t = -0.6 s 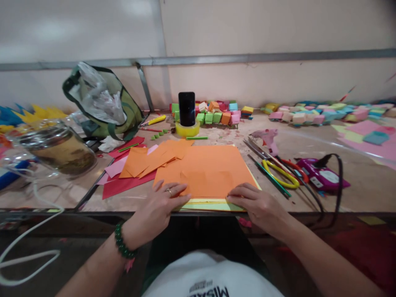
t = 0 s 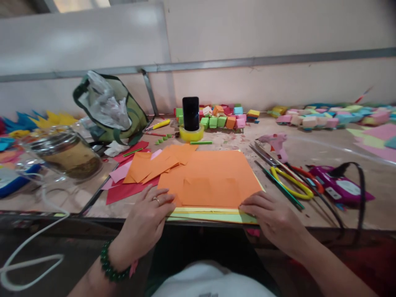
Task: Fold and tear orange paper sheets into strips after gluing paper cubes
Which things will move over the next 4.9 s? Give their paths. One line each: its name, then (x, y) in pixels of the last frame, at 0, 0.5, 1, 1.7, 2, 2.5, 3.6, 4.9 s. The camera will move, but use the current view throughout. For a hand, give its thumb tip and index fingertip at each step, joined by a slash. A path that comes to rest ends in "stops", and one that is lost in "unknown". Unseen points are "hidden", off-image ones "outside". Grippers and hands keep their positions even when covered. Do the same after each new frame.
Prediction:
small creased orange paper sheet: (211, 192) (210, 193) (212, 186) (212, 185) (210, 186) (210, 190) (213, 190) (221, 221)
left hand: (163, 209)/(177, 210) (202, 197)/(193, 183) (199, 186)/(191, 179) (195, 177)/(192, 166) (214, 208)/(218, 200) (220, 224)/(217, 201) (198, 190)/(193, 172) (186, 223)/(208, 212)
right hand: (257, 209)/(240, 213) (226, 192)/(232, 182) (242, 179)/(243, 164) (236, 177)/(236, 168) (236, 181)/(232, 167) (223, 205)/(217, 205) (254, 203)/(240, 203) (248, 218)/(228, 209)

